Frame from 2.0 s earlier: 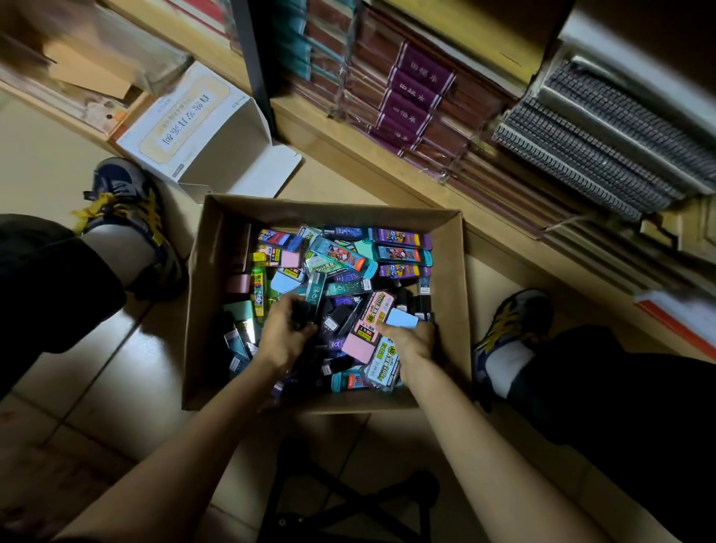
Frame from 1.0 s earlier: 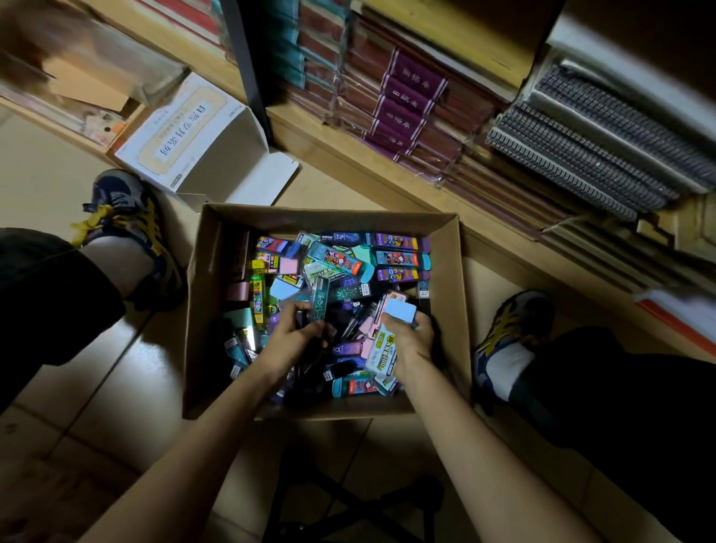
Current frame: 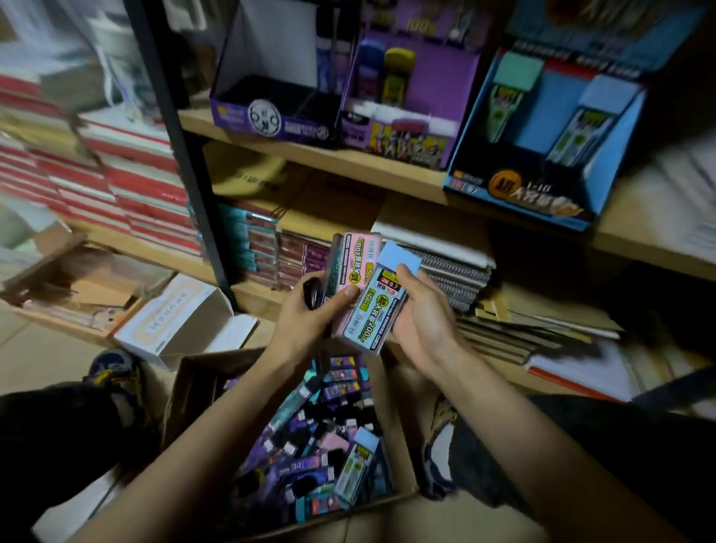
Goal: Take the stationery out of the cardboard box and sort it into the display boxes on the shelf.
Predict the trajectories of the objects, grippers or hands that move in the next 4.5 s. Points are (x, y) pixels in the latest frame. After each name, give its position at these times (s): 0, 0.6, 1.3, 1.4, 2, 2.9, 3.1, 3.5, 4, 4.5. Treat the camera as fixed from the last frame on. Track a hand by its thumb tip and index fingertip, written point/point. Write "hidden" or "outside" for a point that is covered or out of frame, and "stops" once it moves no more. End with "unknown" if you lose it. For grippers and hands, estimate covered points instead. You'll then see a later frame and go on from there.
wide lead case with light blue cap: (380, 297) (617, 70) (592, 116) (594, 118) (587, 130) stops
wide lead case with pink cap: (354, 272) (436, 143) (445, 155) (448, 156) (513, 106) (589, 90) (561, 106) (553, 96) (552, 105) (544, 109)
slim green lead tube with black cap: (333, 274) (410, 118) (428, 124) (431, 124) (490, 80) (436, 88) (429, 100) (396, 109) (392, 109) (392, 104)
slim purple lead tube with black cap: (315, 319) (377, 180) (396, 183) (400, 186) (463, 159) (397, 151) (392, 159) (361, 168) stops
left hand: (355, 291)/(349, 282) (434, 143)/(423, 128) (447, 149)/(436, 133) (450, 148)/(439, 133) (521, 98)/(505, 101) (446, 99)/(444, 109) (438, 113)/(438, 121) (403, 127)/(407, 129) (397, 126)/(404, 126) (398, 119)/(406, 118)
right hand: (395, 271)/(377, 264) (638, 42)/(650, 28) (605, 95)/(619, 70) (606, 100)/(625, 69) (514, 143)/(501, 156) (637, 71)/(640, 64) (599, 73)/(602, 69) (585, 55)/(589, 55) (578, 66)/(577, 67) (573, 78)/(570, 73)

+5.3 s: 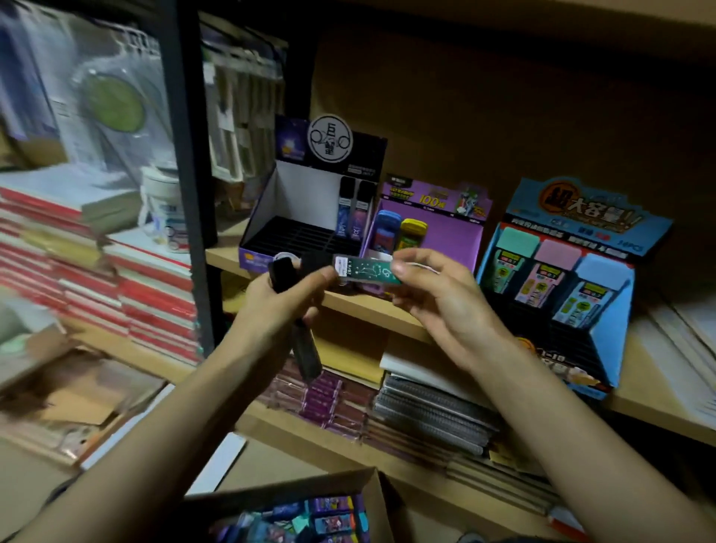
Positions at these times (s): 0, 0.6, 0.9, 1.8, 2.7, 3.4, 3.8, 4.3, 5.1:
slim green lead tube with black cap: (358, 269) (303, 280) (321, 200) (324, 201) hidden (324, 210) stops
slim purple lead tube with black cap: (295, 318) (252, 280) (252, 254) (253, 241) (280, 227) (310, 195) (313, 200) stops
left hand: (333, 272)/(332, 275) (293, 233)/(305, 243) (268, 216)/(275, 208) (250, 215)/(254, 205) (284, 207)/(283, 187) (263, 240)/(255, 224) (262, 242)/(254, 223) (247, 239)/(234, 223) outside
right hand: (390, 266)/(393, 256) (293, 235)/(283, 234) (316, 171)/(320, 158) (324, 180)/(327, 162) (282, 191)/(279, 176) (307, 175)/(307, 164) (314, 175)/(315, 165) (319, 181)/(311, 167) outside

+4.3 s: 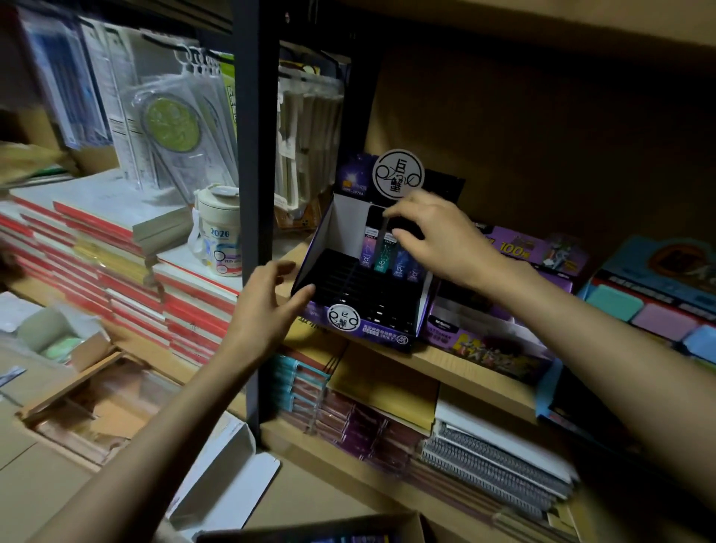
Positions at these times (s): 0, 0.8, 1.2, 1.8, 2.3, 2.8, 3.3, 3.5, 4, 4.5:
purple cartoon lead case: hidden hidden hidden hidden hidden hidden outside (353, 537) (432, 499) (468, 382)
teal cartoon lead case: hidden hidden hidden hidden outside outside outside outside (387, 464) (356, 366)
teal cartoon lead case: hidden hidden hidden hidden hidden hidden hidden hidden (371, 524) (336, 420)
teal cartoon lead case: hidden hidden outside outside outside outside outside outside (358, 454) (327, 346)
left hand: (309, 284)/(294, 262) outside outside outside outside outside outside outside/(356, 539) (390, 489)/(393, 469) (356, 382)/(361, 367)
right hand: (393, 226)/(382, 208) outside outside/(371, 540) outside outside outside outside outside/(366, 539) outside/(435, 479) (483, 383)/(492, 358)

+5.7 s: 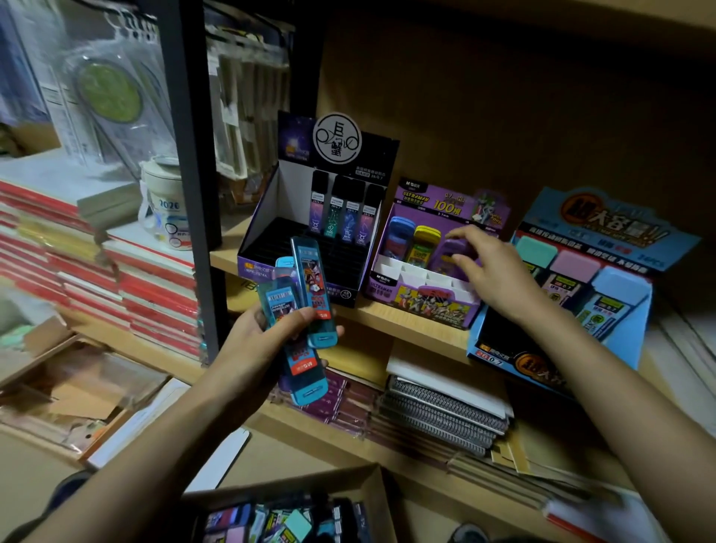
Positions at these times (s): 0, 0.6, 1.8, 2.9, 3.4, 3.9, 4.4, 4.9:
teal cartoon lead case: (313, 291) (353, 300) (485, 262) (482, 248) stops
teal cartoon lead case: (292, 340) (337, 354) (335, 358) (323, 352) (355, 332) (495, 278) (496, 264) (477, 266)
teal cartoon lead case: (285, 272) (324, 279) (314, 282) (295, 280) (300, 294) (305, 292) (301, 291) (311, 291)
left hand: (310, 313)/(315, 293) (359, 326)/(364, 308) (350, 329)/(342, 307) (338, 310)/(333, 300) (342, 318)/(344, 297) (342, 315)/(340, 289) (335, 317)/(335, 289) (342, 318)/(342, 287)
right hand: (452, 254)/(445, 234) (362, 324)/(369, 324) (490, 248)/(493, 230) (325, 374)/(324, 376) (359, 353)/(367, 346) (504, 270)/(503, 252) (518, 252)/(514, 228) (486, 259)/(487, 240)

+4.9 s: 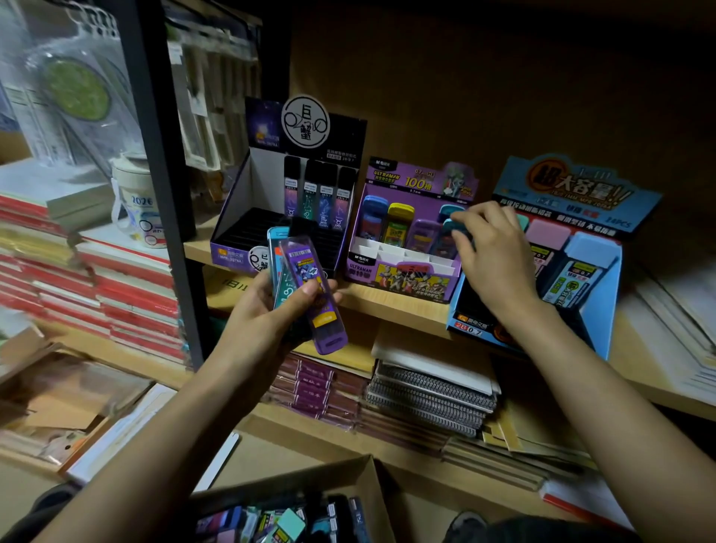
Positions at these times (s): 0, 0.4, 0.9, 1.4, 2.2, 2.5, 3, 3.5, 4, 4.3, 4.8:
purple cartoon lead case: (314, 294) (316, 286) (340, 267) (443, 226) (427, 222) (424, 225) (428, 209) stops
slim green lead tube with black cap: (289, 280) (290, 265) (321, 283) (309, 265) (309, 272) (308, 270) (324, 274) (290, 143) (271, 182) (265, 178) (274, 187)
teal cartoon lead case: (280, 263) (277, 259) (313, 283) (289, 267) (289, 268) (288, 267) (300, 271) (147, 221) (119, 233) (128, 236) (136, 234)
left hand: (312, 287)/(313, 261) (318, 287)/(318, 257) (329, 286)/(345, 274) (308, 280)/(314, 266) (311, 287)/(311, 267) (311, 287)/(310, 267) (325, 294)/(325, 272) (164, 231)/(180, 223) (136, 240)/(156, 233) (138, 244)/(160, 241) (145, 241)/(169, 237)
right hand: (459, 231)/(459, 213) (339, 302)/(333, 309) (381, 266)/(377, 251) (467, 208)/(456, 194) (438, 206)/(436, 188) (427, 219)/(426, 205) (342, 249)/(340, 237) (300, 120)/(306, 110) (266, 157)/(267, 145) (263, 154)/(267, 140) (278, 156)/(284, 148)

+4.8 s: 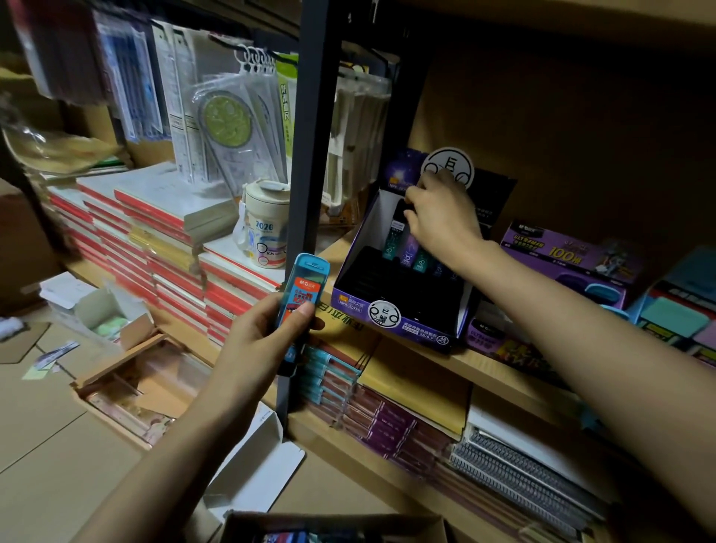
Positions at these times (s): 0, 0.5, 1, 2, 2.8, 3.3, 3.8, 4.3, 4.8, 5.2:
teal cartoon lead case: (301, 302) (418, 331) (657, 306) (636, 342) hidden hidden hidden hidden hidden hidden
left hand: (302, 304)/(316, 295) (420, 335)/(424, 327) (545, 355)/(541, 316) (435, 457)/(436, 446) outside outside outside outside outside outside
right hand: (409, 204)/(414, 195) (435, 301)/(430, 289) (673, 282)/(678, 272) (560, 420)/(542, 395) outside outside outside outside outside outside

